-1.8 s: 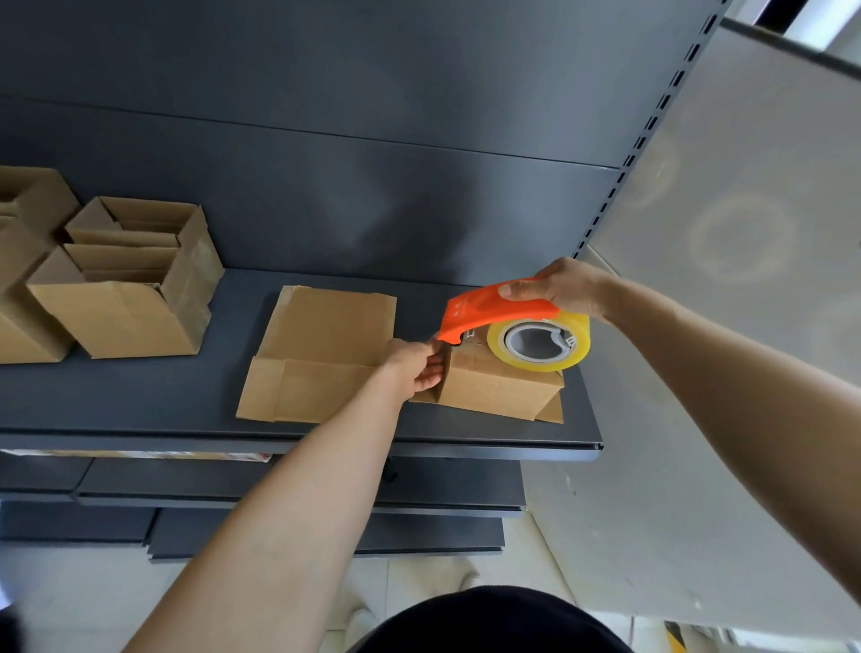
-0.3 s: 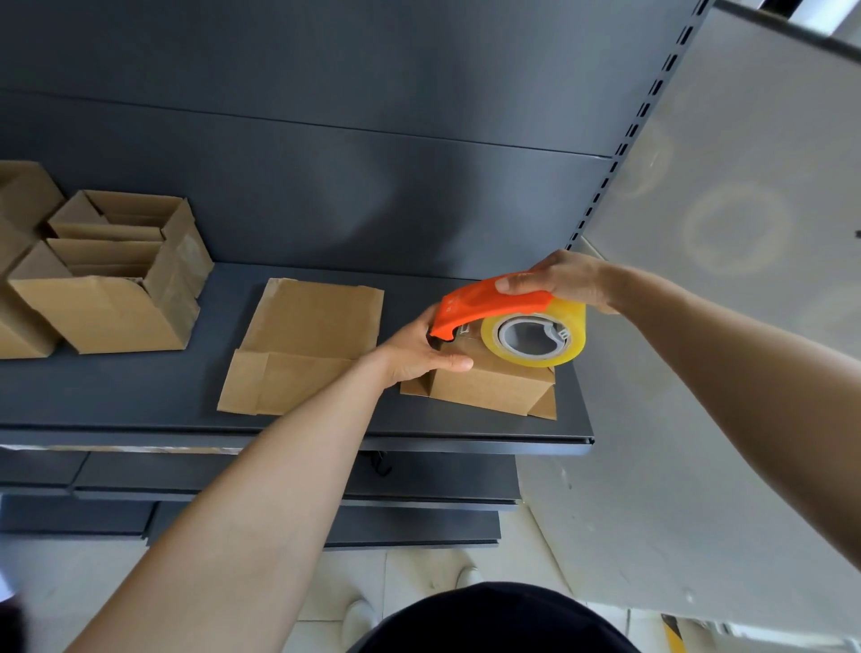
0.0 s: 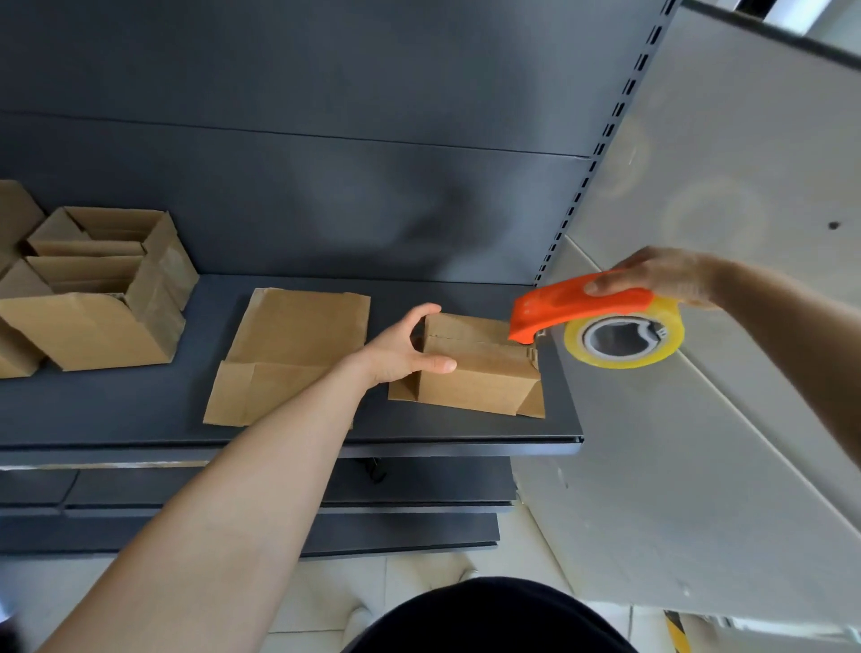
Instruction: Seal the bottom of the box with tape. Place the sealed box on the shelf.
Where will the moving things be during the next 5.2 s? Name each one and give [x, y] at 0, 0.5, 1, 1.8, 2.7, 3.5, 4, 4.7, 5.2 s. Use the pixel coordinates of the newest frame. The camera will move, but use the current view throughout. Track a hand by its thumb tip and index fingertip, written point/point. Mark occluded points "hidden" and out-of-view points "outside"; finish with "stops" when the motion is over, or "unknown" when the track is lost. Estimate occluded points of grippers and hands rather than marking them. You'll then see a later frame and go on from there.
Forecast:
orange tape dispenser with tape roll: [603, 316] [716, 335] [659, 363] [580, 311] [551, 313] stops
small brown cardboard box: [475, 364] [477, 364] [474, 363] [473, 360] [476, 357] [478, 352] [459, 315] [438, 322] [439, 321]
left hand: [459, 366]/[444, 308] [461, 368]/[447, 309] [458, 369]/[446, 310] [461, 369]/[446, 308] [465, 340]/[444, 342] [441, 305]/[438, 327] [408, 323]/[405, 294] [392, 336]/[379, 323] [334, 329]/[333, 306]
right hand: [583, 299]/[594, 305] [674, 310]/[685, 316] [611, 345]/[635, 349] [557, 303]/[578, 303] [503, 337]/[523, 350] [512, 306]/[520, 343] [519, 333]/[516, 324] [475, 354]/[480, 345] [483, 288]/[492, 293]

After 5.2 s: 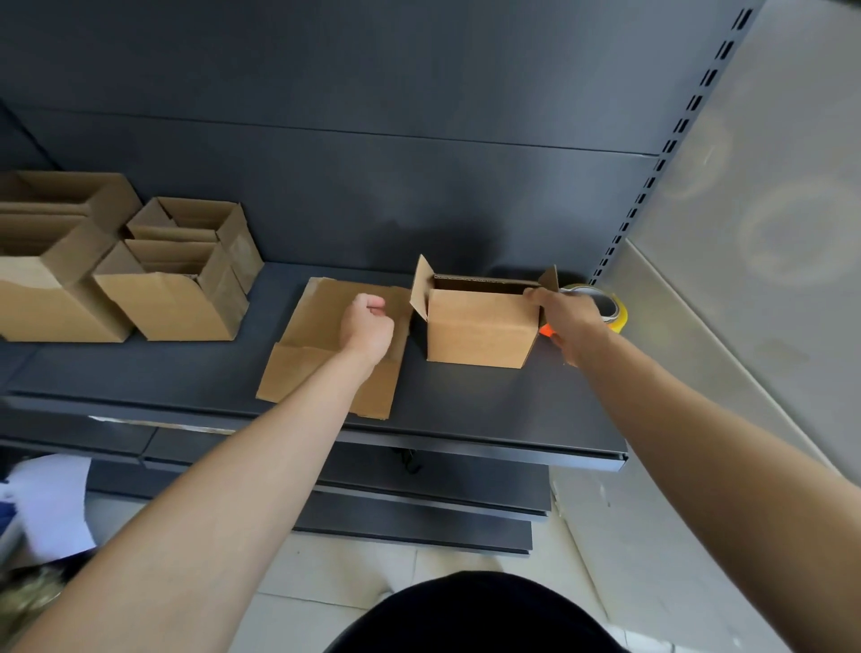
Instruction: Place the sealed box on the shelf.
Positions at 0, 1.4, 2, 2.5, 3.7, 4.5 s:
small brown cardboard box: [482, 320] [488, 325] [488, 325] [463, 315] [413, 289] [413, 289]
small brown cardboard box: [327, 342] [315, 274] [673, 246] [572, 341] [525, 349] [525, 347]
left hand: [378, 321]/[379, 298] [261, 269]/[236, 285] [562, 262]/[551, 264] [539, 321]/[543, 314] [517, 297]/[499, 250] [512, 317]/[505, 251]
right hand: [528, 290]/[539, 296] [345, 265]/[352, 263] [755, 170]/[759, 165] [602, 284]/[606, 281] [539, 311]/[536, 309] [555, 293]/[553, 298]

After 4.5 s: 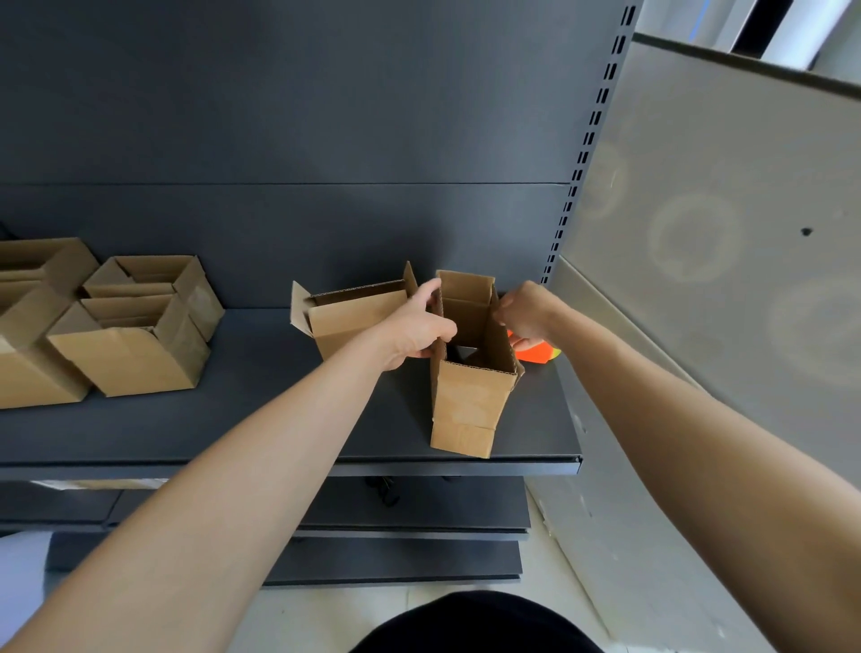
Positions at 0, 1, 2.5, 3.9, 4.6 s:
small brown cardboard box: [472, 364] [465, 365] [462, 366] [453, 376] [454, 383]
left hand: [453, 336]/[443, 277] [442, 335]/[430, 342] [415, 329]/[406, 318] [418, 359]/[395, 332] [420, 372]/[423, 344]
right hand: [490, 310]/[492, 316] [521, 314]/[509, 319] [476, 290]/[503, 326] [474, 309]/[504, 342] [482, 320]/[491, 352]

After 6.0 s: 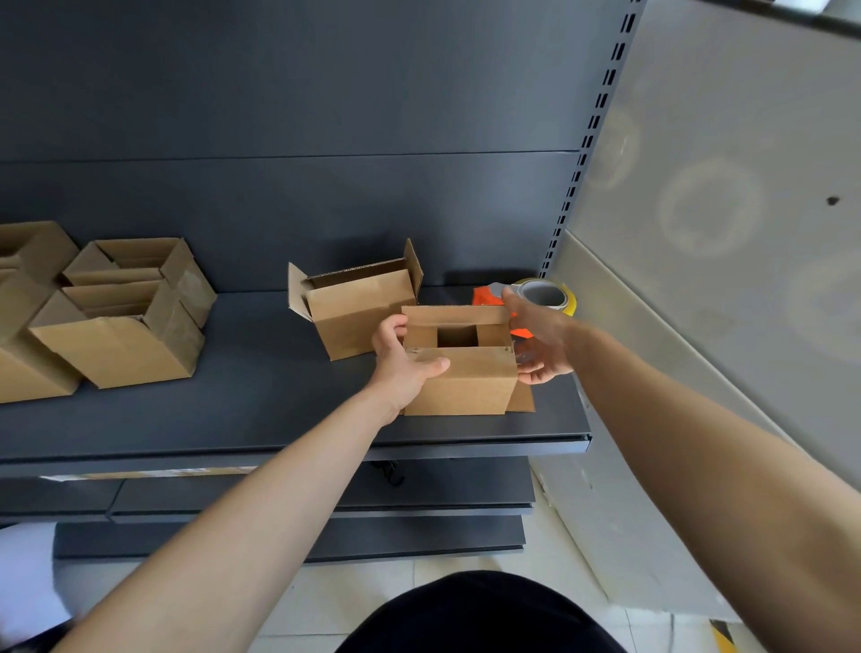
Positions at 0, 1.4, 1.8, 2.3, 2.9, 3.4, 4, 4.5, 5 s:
orange tape dispenser with tape roll: [529, 298] [521, 310] [538, 274] [515, 303] [517, 304] [514, 306] [501, 312] [547, 322] [516, 325]
left hand: [448, 360]/[409, 316] [448, 346]/[437, 345] [451, 350]/[439, 346] [424, 289]/[436, 310] [445, 289]/[454, 291] [437, 288]/[449, 295] [431, 331]/[434, 321] [417, 311]/[412, 318] [393, 315]/[388, 322]
right hand: [501, 287]/[490, 338] [535, 318]/[531, 308] [538, 229]/[537, 255] [510, 256]/[519, 289] [507, 256]/[516, 288] [505, 258]/[513, 290] [483, 271]/[499, 300] [509, 300]/[538, 310] [472, 299]/[514, 307]

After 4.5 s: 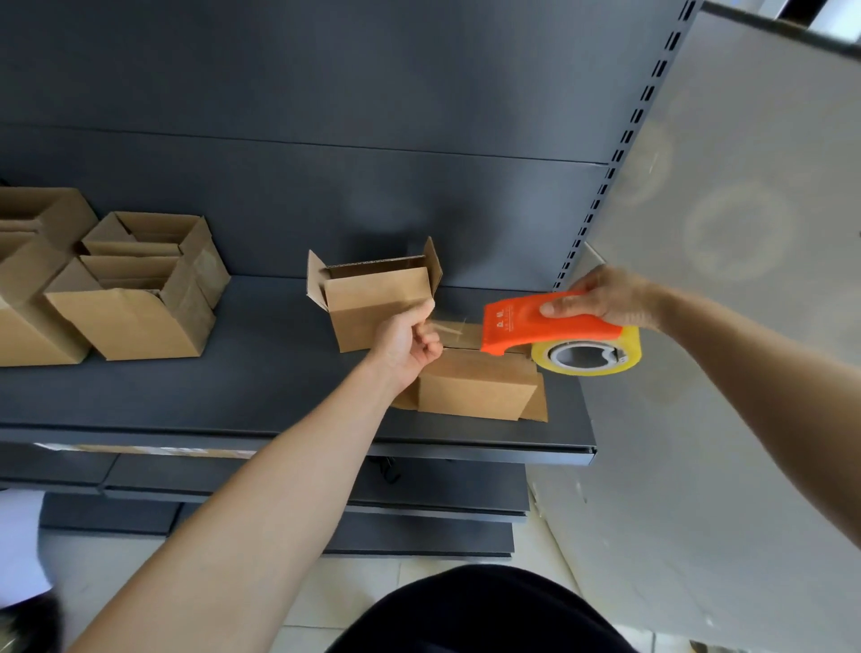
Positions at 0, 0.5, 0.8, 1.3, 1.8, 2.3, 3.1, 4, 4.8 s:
orange tape dispenser with tape roll: [566, 331] [529, 333] [516, 331] [500, 328] [501, 326] [506, 328] [539, 331] [666, 389] [562, 318]
left hand: [435, 309]/[430, 316] [410, 312]/[405, 318] [399, 318]/[397, 325] [402, 328]/[399, 337] [415, 334]/[420, 357] [416, 318]/[416, 314] [438, 327]/[451, 314] [449, 326]/[462, 311] [449, 325]/[437, 312]
right hand: [532, 306]/[558, 319] [493, 302]/[532, 314] [485, 303]/[524, 313] [474, 301]/[518, 308] [472, 302]/[516, 311] [470, 302]/[513, 305] [507, 304]/[538, 315] [608, 368]/[648, 364] [556, 325]/[574, 314]

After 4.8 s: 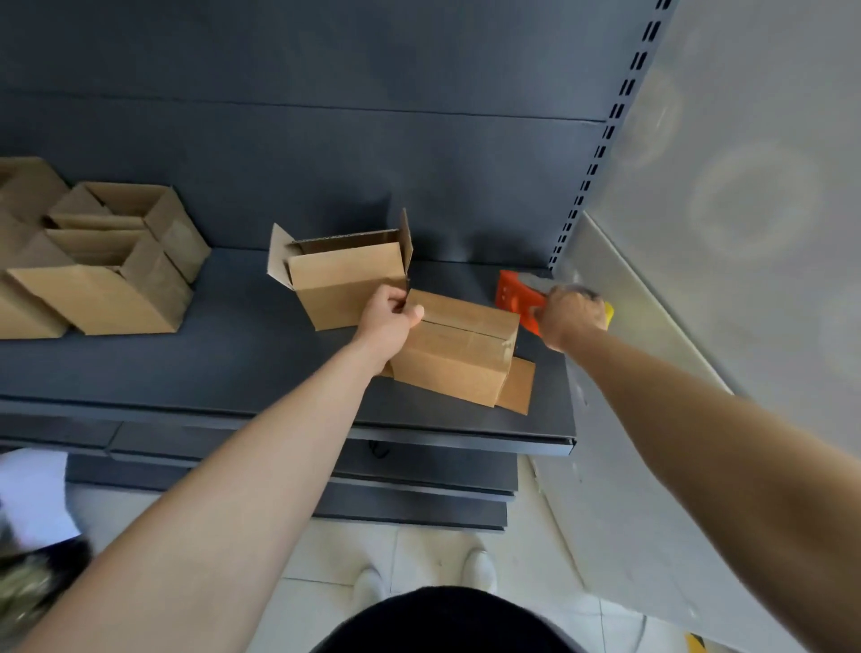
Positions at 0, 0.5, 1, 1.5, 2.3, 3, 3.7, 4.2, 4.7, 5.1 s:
small brown cardboard box: [344, 277] [344, 277] [344, 277] [344, 277] [344, 277] [344, 277] [353, 271] [355, 270] [299, 306] [301, 322]
small brown cardboard box: [455, 347] [456, 350] [449, 353] [444, 362] [439, 355] [448, 355] [456, 339] [457, 340] [461, 325] [400, 343]
left hand: [420, 307]/[409, 292] [420, 305]/[410, 293] [420, 302]/[420, 318] [406, 276]/[400, 304] [384, 369]/[395, 329] [388, 292]/[369, 285] [294, 269]/[291, 277] [285, 257]/[277, 268] [196, 284]/[199, 273] [292, 298]/[223, 289]
right hand: [542, 306]/[564, 294] [505, 303]/[530, 326] [490, 338]/[510, 341] [516, 294]/[509, 342] [483, 305]/[504, 356] [479, 295]/[501, 310] [527, 302]/[516, 294] [520, 286]/[511, 276] [550, 281]/[549, 275] [434, 307]/[454, 310]

